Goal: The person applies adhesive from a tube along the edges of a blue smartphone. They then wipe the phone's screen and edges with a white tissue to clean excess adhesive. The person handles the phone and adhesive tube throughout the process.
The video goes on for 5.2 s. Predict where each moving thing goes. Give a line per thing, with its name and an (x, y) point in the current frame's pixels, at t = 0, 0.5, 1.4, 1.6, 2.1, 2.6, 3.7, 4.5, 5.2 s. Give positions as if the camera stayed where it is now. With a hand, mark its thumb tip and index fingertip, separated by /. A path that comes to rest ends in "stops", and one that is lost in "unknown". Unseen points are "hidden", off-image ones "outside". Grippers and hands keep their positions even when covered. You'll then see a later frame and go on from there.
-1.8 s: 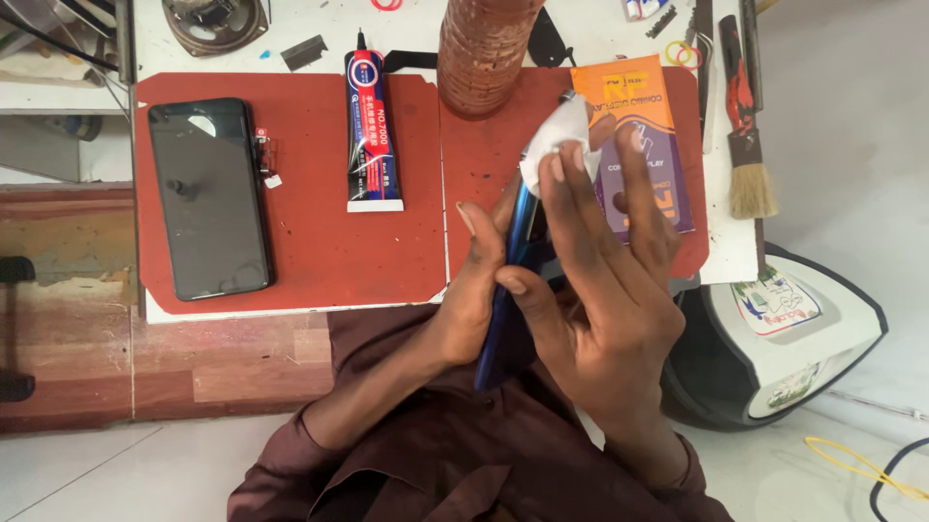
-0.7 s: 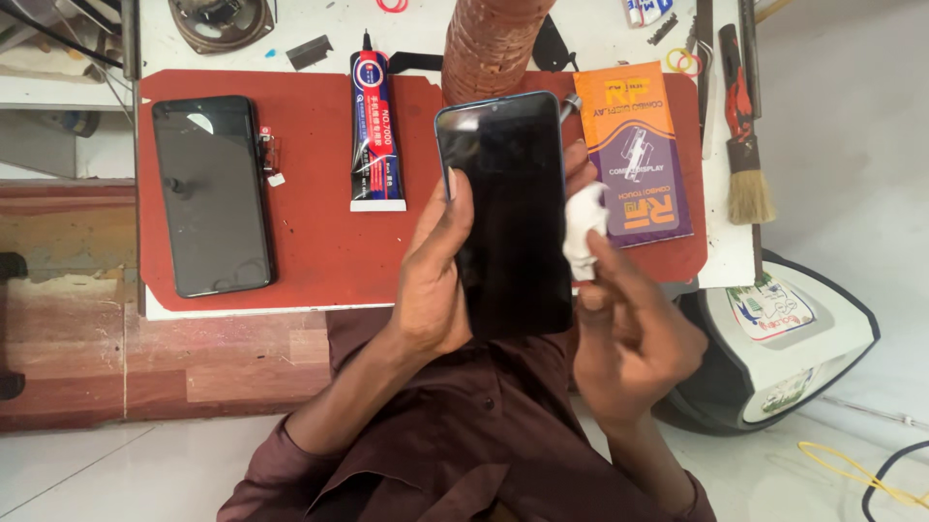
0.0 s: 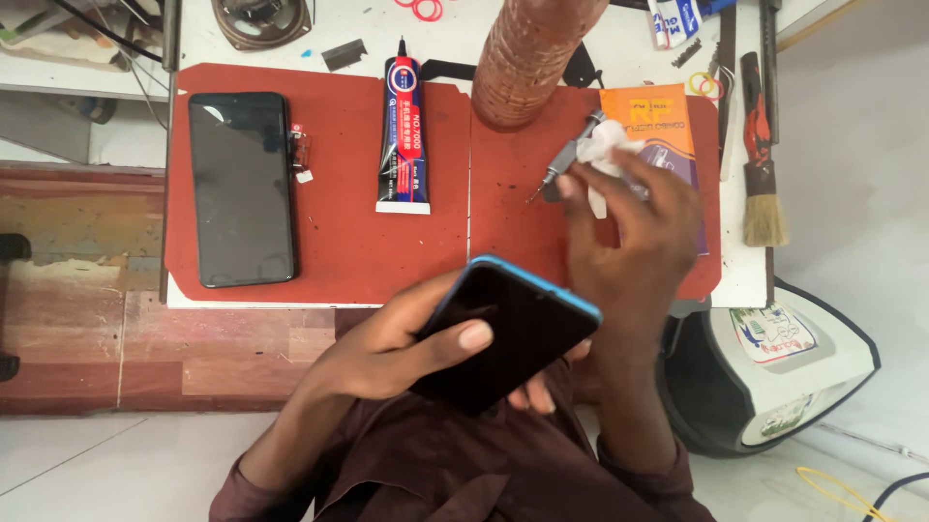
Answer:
blue smartphone: (501, 334) (428, 274) (544, 263) (548, 256) (561, 257) (584, 323) (612, 216) (598, 197) (590, 204)
white tissue: (602, 151) (505, 142) stops
red and blue adhesive tube: (402, 136) (385, 127) (710, 232) (760, 274) (860, 314) (740, 227) (810, 376) (712, 423) (723, 414)
left hand: (479, 329)/(535, 305) (385, 214)/(450, 193) (523, 195)/(589, 192) (529, 220)/(565, 173) (558, 216)/(488, 79) (597, 206)/(613, 168) (588, 286)/(606, 266) (591, 344)/(585, 267) (584, 351)/(583, 275)
right hand: (564, 183)/(584, 168) (416, 180)/(425, 153) (781, 214)/(719, 185) (833, 269)/(766, 249) outside/(874, 263) (849, 286)/(746, 185) (757, 350)/(890, 450) (614, 380)/(809, 454) (614, 367)/(825, 459)

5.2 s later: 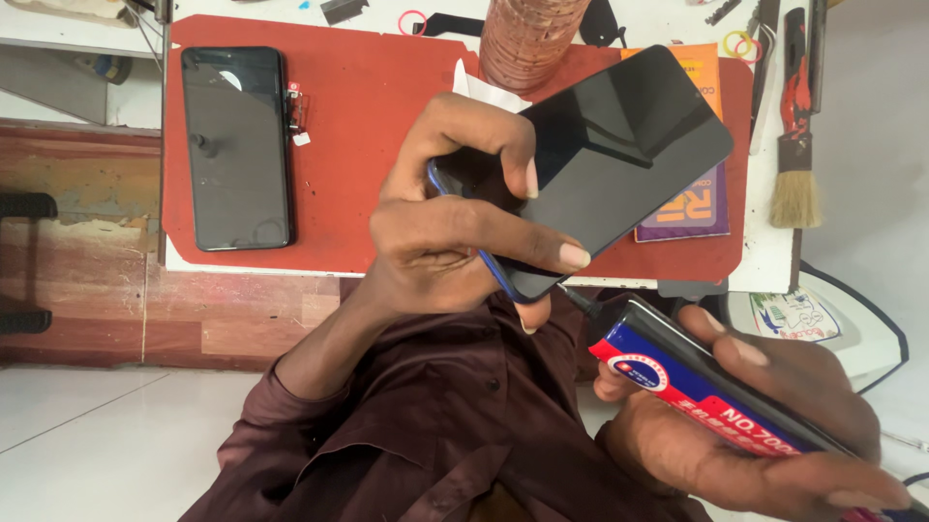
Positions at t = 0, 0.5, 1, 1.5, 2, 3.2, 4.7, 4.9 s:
red and blue adhesive tube: (726, 406) (739, 402) (736, 402) (739, 399) (736, 401) (747, 388) (768, 365) (766, 365)
left hand: (571, 335)/(572, 252) (584, 322)/(575, 258) (582, 327)/(580, 261) (574, 340)/(575, 266) (578, 337)/(580, 265) (570, 336)/(568, 261) (574, 333)/(579, 271) (572, 338)/(576, 271)
right hand: (611, 351)/(833, 468) (597, 354)/(899, 459) (599, 365)/(876, 451) (604, 355)/(892, 445) (602, 375)/(880, 444) (612, 343)/(878, 435) (625, 322)/(913, 400) (641, 312)/(913, 403)

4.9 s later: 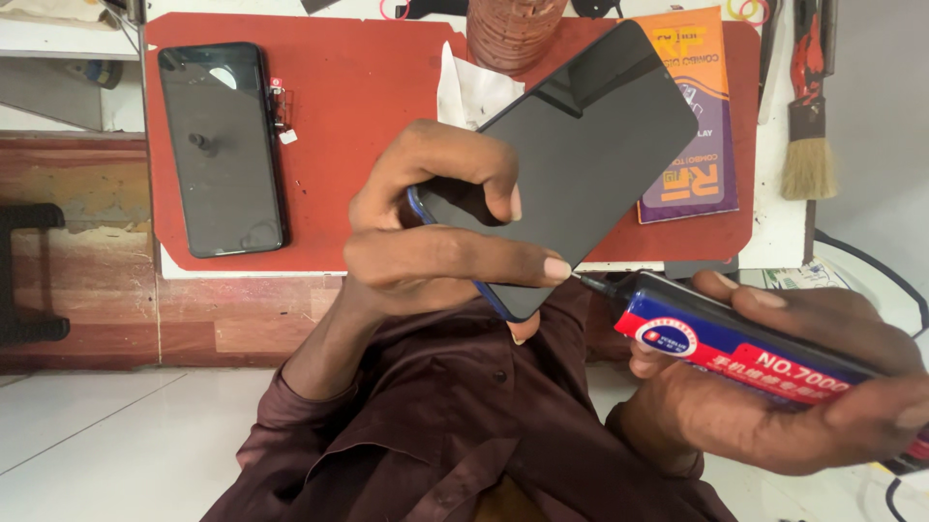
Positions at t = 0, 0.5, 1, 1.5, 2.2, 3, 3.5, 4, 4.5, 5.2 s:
red and blue adhesive tube: (766, 358) (773, 353) (779, 353) (784, 352) (787, 341) (791, 332) (793, 324) (793, 327) (799, 314) (803, 308)
right hand: (637, 302)/(925, 403) (617, 291)/(921, 401) (681, 306)/outside (764, 315)/outside (852, 358)/(889, 308) (928, 377)/(833, 288) (885, 376)/(886, 279) (890, 374)/(872, 276) outside/(816, 284) outside/(823, 269)

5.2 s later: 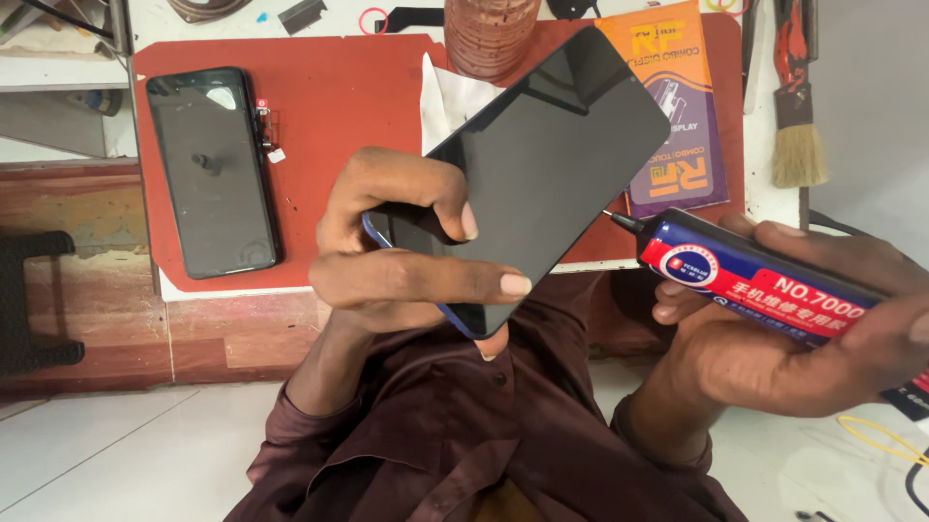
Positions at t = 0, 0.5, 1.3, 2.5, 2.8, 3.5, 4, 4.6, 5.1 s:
red and blue adhesive tube: (787, 294) (782, 301) (794, 282) (800, 276) (800, 277) (803, 265) (809, 253) (818, 251) (823, 259)
left hand: (538, 325)/(516, 283) (538, 327)/(514, 284) (531, 336)/(512, 288) (509, 371)/(501, 287) (503, 373)/(498, 289) (500, 367)/(498, 290) (505, 367)/(493, 288) (495, 384)/(495, 298) (502, 383)/(493, 298)
right hand: (924, 319)/(807, 254) (909, 332)/(829, 255) (911, 307)/(801, 244) (898, 273)/(805, 226) (906, 277)/(803, 225) (928, 292)/(823, 232) (921, 292)/(820, 218) (926, 287)/(829, 208) outside/(829, 215)

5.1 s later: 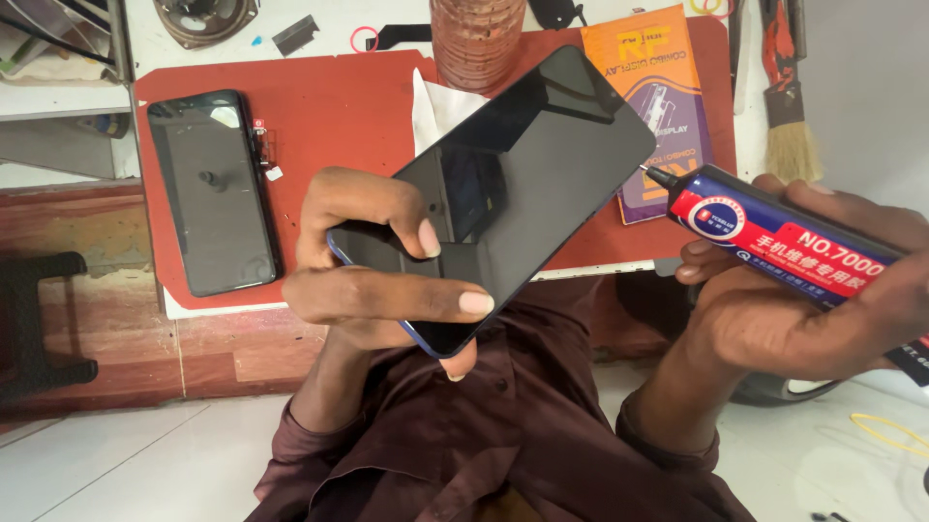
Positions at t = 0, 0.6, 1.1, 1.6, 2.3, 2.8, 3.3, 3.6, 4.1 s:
blue smartphone: (493, 200) (492, 201) (488, 202) (491, 202) (522, 220) (486, 178) (442, 166) (425, 163) (408, 162)
red and blue adhesive tube: (807, 252) (800, 252) (810, 235) (813, 229) (826, 154) (634, 184) (635, 336) (592, 364) (575, 346)
left hand: (489, 383)/(477, 301) (480, 378)/(471, 302) (481, 379)/(470, 300) (480, 377)/(471, 302) (392, 288)/(403, 257) (363, 119)/(446, 70) (331, 121)/(403, 57) (307, 118)/(357, 44) (290, 126)/(333, 48)
right hand: outside/(812, 208) (927, 286)/(810, 212) outside/(823, 195) outside/(829, 193) (833, 174)/(898, 163) (718, 223)/(673, 136) (655, 343)/(680, 276) (614, 383)/(595, 303) (615, 365)/(554, 290)

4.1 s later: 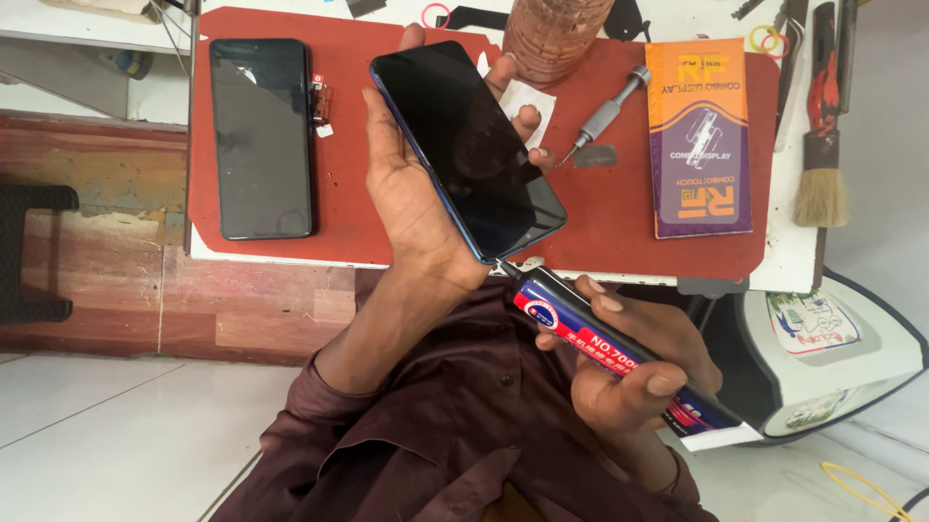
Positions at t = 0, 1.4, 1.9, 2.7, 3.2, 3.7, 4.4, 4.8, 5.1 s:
red and blue adhesive tube: (621, 355) (638, 341) (636, 343) (673, 326) (677, 326) (680, 324) (687, 317) stops
right hand: (667, 378)/(602, 298) (657, 347)/(649, 282) (665, 349)/(637, 286) (738, 333)/(662, 285) (743, 331)/(667, 278) (744, 328)/(667, 283) (756, 321)/(679, 276) (750, 327)/(681, 278) (754, 321)/(681, 277)

